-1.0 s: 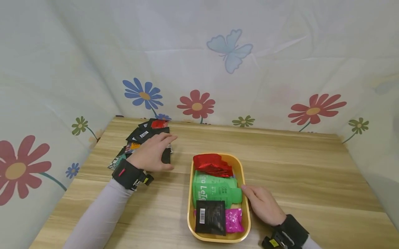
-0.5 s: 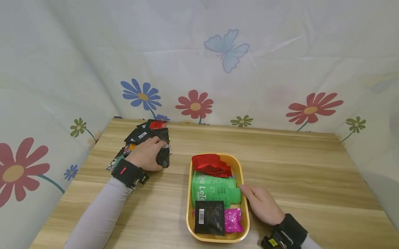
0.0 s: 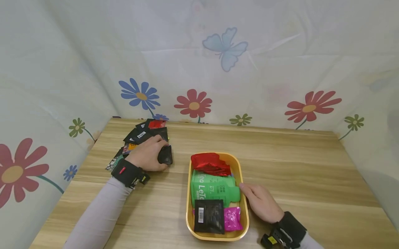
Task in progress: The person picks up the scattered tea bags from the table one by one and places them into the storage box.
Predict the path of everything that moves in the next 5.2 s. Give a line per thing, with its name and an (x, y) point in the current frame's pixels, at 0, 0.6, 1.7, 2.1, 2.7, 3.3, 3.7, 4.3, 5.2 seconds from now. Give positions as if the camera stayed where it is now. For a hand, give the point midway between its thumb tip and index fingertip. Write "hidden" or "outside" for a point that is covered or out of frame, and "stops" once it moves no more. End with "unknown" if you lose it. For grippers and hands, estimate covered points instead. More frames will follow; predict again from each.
black tea bag with barcode: (165, 155) (201, 184) (201, 215) stops
black tea bag with barcode: (143, 136) (143, 136) (143, 136) (143, 136) (145, 138) (173, 135) (199, 162) (222, 215) (222, 215)
left hand: (173, 154) (213, 180) (188, 145) (156, 132) (153, 136) (178, 136) (204, 161) (221, 193) (175, 137)

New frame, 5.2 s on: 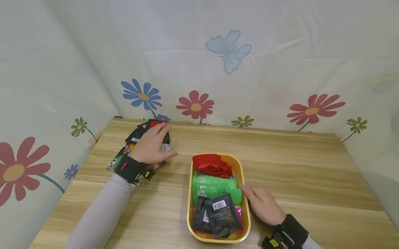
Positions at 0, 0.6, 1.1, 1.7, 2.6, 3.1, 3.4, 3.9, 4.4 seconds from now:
black tea bag with barcode: (166, 138) (166, 138) (162, 137) (163, 138) (190, 145) (210, 177) (208, 196) stops
left hand: (177, 138) (165, 136) (166, 137) (165, 136) (192, 146) (210, 174) (202, 165) (165, 133) (145, 133)

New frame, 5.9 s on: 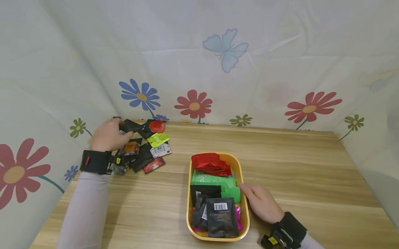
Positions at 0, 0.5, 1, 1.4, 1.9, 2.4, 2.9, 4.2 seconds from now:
black tea bag with barcode: (130, 127) (162, 130) (198, 172) (221, 214) stops
floral tea bag with orange label: (131, 147) (131, 147) (131, 147) (131, 147) (131, 147) (131, 147) (134, 146) (176, 141)
left hand: (133, 128) (164, 134) (198, 176) (205, 192) (174, 142) (142, 136) (139, 142) (183, 141)

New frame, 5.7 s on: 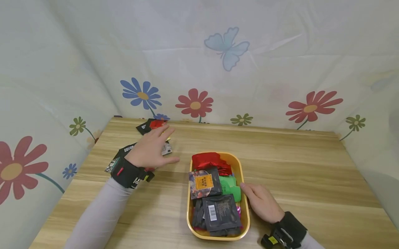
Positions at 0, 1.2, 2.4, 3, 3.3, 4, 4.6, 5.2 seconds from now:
black tea bag with barcode: (128, 149) (132, 150) (214, 176) (231, 186) stops
red and black tea bag: (157, 124) (157, 124) (157, 124) (157, 124) (157, 124) (161, 123) (159, 124) (167, 125)
left hand: (181, 142) (140, 149) (222, 173) (215, 163) (187, 133) (165, 123) (161, 124) (171, 125)

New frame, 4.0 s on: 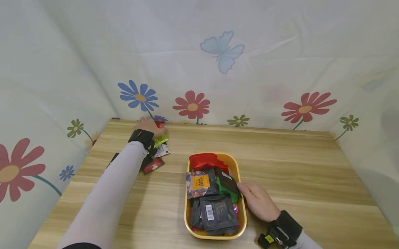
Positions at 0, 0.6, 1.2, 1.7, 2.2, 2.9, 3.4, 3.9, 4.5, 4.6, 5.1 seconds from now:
red and black tea bag: (159, 124) (156, 125) (164, 127) (201, 141) (218, 178) (226, 173) stops
left hand: (162, 125) (158, 126) (169, 126) (205, 140) (221, 168) (183, 137) (156, 127) (151, 129) (150, 128) stops

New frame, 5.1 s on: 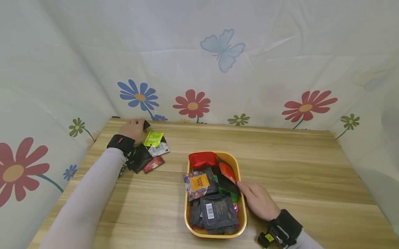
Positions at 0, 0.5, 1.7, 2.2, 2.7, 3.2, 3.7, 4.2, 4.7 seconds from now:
black tea bag with barcode: (145, 125) (172, 133) (210, 213) stops
floral tea bag with teal label: (116, 165) (116, 165) (116, 165) (116, 165) (119, 164) (116, 162) (115, 159) (130, 158) (182, 175)
left hand: (150, 125) (177, 132) (216, 199) (170, 158) (130, 157) (123, 157) (123, 158) (138, 156) (188, 169)

